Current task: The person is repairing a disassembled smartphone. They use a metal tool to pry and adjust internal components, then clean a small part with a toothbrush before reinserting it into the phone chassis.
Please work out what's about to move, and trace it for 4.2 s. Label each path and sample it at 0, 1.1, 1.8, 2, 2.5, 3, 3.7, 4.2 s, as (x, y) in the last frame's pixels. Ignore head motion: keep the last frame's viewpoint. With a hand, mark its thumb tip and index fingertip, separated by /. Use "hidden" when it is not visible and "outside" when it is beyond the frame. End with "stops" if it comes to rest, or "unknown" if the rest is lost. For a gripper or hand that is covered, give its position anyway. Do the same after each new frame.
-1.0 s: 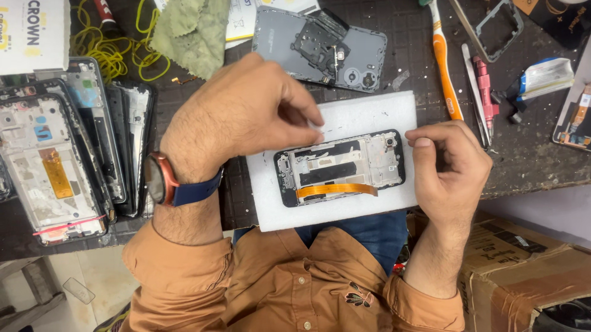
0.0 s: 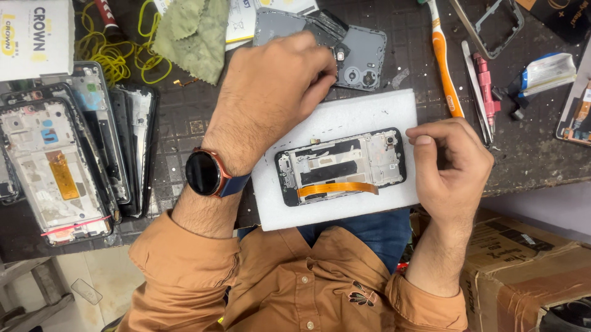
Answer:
green cleaning cloth: (192, 35) (192, 35) (188, 43) outside (383, 14) (384, 49) (387, 57) (395, 59)
tiny black phone component: hidden (410, 165) (356, 256) (368, 241) (355, 21) hidden hidden hidden
left hand: (331, 75)/(325, 72) (395, 169)/(395, 160) (344, 253)/(330, 195) (360, 235)/(334, 175) (344, 32)/(302, 41) (363, 53)/(332, 59) (368, 48)/(346, 56) (374, 57)/(346, 55)
right hand: (423, 133)/(416, 135) (449, 124)/(458, 94) (208, 45)/(206, 28) outside (414, 40)/(426, 25) (384, 24)/(397, 29) (392, 34)/(398, 46) (399, 34)/(401, 50)

